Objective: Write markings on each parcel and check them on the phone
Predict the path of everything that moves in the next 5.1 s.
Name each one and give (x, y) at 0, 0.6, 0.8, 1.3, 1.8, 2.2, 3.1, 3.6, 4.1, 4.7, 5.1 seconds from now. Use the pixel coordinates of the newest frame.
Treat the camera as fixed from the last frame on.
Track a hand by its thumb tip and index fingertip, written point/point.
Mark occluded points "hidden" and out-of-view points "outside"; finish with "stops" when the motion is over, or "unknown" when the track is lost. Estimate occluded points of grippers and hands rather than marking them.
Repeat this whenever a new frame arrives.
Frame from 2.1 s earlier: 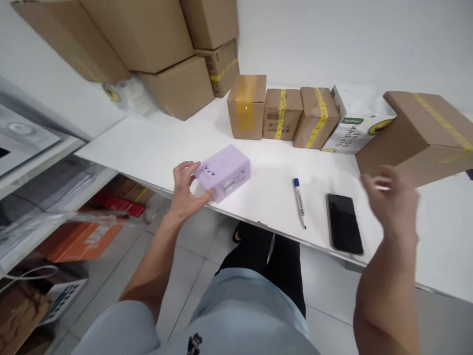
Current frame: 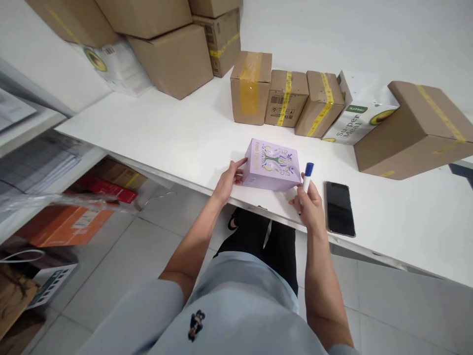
small lilac box: (272, 165) (278, 163) (283, 164) (283, 164) (282, 162) (277, 161) (278, 158) (278, 157) (279, 157) (280, 161) (281, 161)
white marker with blue cap: (305, 185) (304, 190) (320, 198) (373, 192) (357, 164) (337, 166) (336, 162) (334, 162) (334, 162) (367, 169) (322, 183)
left hand: (230, 159)/(246, 159) (271, 179)/(272, 161) (277, 179)/(276, 161) (272, 181)/(271, 168) (271, 181)/(272, 169) (272, 181)/(267, 166) stops
right hand: (298, 188)/(300, 176) (294, 190)/(291, 185) (318, 190)/(306, 190) (351, 184)/(351, 175) (319, 153)/(314, 151) (292, 157)/(293, 155) (281, 163)/(280, 168) (279, 164)/(279, 169) (279, 163)/(279, 168) (331, 166)/(330, 175) (290, 188)/(297, 191)

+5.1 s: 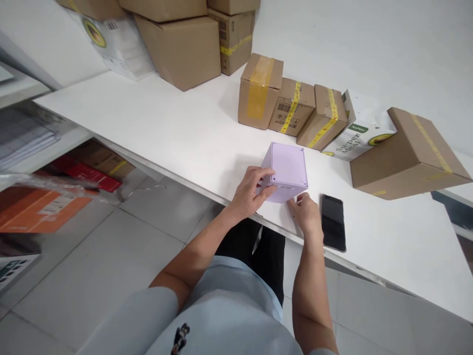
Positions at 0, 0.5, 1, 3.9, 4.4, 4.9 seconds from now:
small lilac box: (285, 171) (283, 170) (284, 172) hidden hidden (287, 160)
white marker with blue cap: (320, 200) (284, 206) stops
black smartphone: (333, 222) (331, 218) (340, 228) (281, 196) (280, 194) (297, 199)
right hand: (288, 197)/(294, 201) (324, 216)/(353, 225) (325, 226)/(343, 234) (260, 207)/(295, 188) (260, 207)/(295, 187) (277, 208)/(313, 192)

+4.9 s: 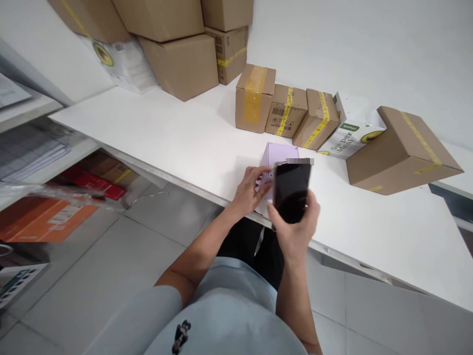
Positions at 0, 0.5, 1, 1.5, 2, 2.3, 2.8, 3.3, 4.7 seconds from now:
small lilac box: (279, 158) (282, 170) (283, 169) (285, 162) (444, 230) (462, 233) (422, 195) stops
black smartphone: (290, 193) (321, 209) stops
BOPP-printed cardboard box with wide yellow tape: (255, 98) (255, 98) (255, 98) (255, 98) (255, 98) (255, 98) (255, 98) (255, 98) (238, 147)
left hand: (272, 185)/(269, 169) (272, 184)/(269, 170) (271, 185)/(269, 169) (269, 190)/(258, 166) (248, 180)/(241, 167) (251, 183)/(248, 171) (250, 183)/(250, 171) (270, 110)/(255, 80) (238, 180)/(237, 147)
right hand: (273, 204)/(307, 188) (308, 210)/(331, 209) (300, 193)/(327, 183) (263, 170)/(286, 162) (412, 246)/outside (416, 236)/outside (382, 199)/(412, 203) (375, 222)/(383, 222) (385, 230)/(388, 222)

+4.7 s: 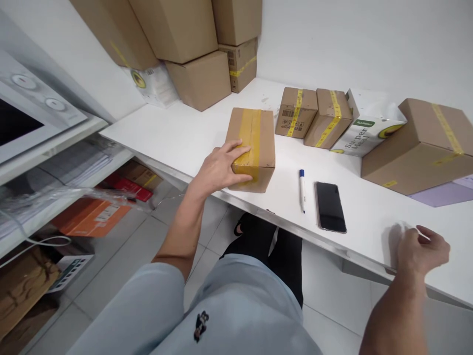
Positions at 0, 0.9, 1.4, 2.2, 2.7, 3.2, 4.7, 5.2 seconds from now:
white marker with blue cap: (302, 190) (317, 177) (286, 176) (320, 184) (318, 184) (313, 186) (368, 200) (352, 195)
BOPP-printed cardboard box with wide yellow tape: (251, 148) (255, 150) (256, 148) (271, 147) (270, 159) (274, 160) (261, 158) (259, 158)
left hand: (251, 178)/(249, 148) (247, 192)/(230, 157) unknown
right hand: (411, 231)/(414, 222) (310, 193)/(315, 184) (273, 177)/(278, 159) (300, 178)/(307, 171) (304, 181)/(308, 178) (293, 189)/(305, 175) (336, 191)/(338, 190) (317, 186)/(312, 185)

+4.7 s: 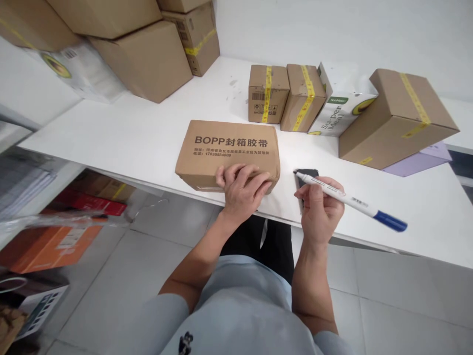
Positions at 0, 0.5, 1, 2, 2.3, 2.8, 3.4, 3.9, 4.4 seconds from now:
white marker with blue cap: (350, 200) (329, 198) (318, 194) (283, 173) (274, 191) (274, 191) (274, 191) hidden hidden
black smartphone: (306, 180) (306, 180) (306, 180) (306, 180) (304, 184) (310, 198) (307, 222) (282, 220) (275, 220)
left hand: (268, 182)/(267, 178) (264, 183)/(268, 182) (265, 183)/(269, 182) (266, 183)/(268, 181) (266, 183)/(267, 182) (265, 178)/(270, 174) (297, 231)/(301, 205) (260, 213)/(267, 196) (257, 213)/(265, 197)
right hand: (315, 183)/(317, 181) (295, 181)/(290, 179) (290, 180)/(286, 177) (280, 180)/(285, 181) (297, 186)/(303, 187) (298, 211)/(332, 199) (292, 238)/(323, 219) (309, 217)/(297, 208) (297, 208)/(293, 199)

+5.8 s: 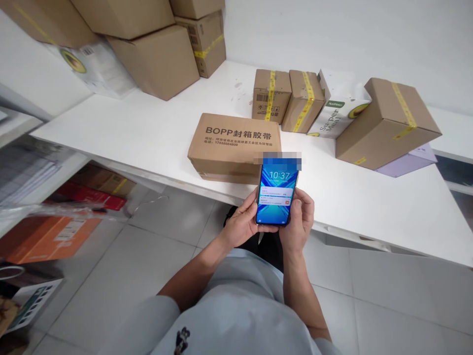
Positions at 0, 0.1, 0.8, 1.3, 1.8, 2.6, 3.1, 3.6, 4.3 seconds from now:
black smartphone: (276, 191) (275, 190) (272, 190) (272, 189) (273, 188) (271, 188) (278, 187) (316, 193) (307, 189)
left hand: (258, 203)/(263, 185) (257, 202)/(262, 185) (256, 199)/(260, 183) (256, 197)/(261, 183) (256, 197)/(261, 183) (256, 198)/(262, 183) (262, 200)/(267, 184) (248, 196)/(256, 184) (196, 147)/(193, 146)
right hand: (295, 201)/(292, 192) (294, 201)/(292, 191) (289, 200)/(291, 189) (288, 199)/(291, 188) (288, 198)/(291, 188) (290, 199)/(290, 187) (268, 210)/(294, 182) (296, 205)/(330, 192) (299, 194)/(317, 186)

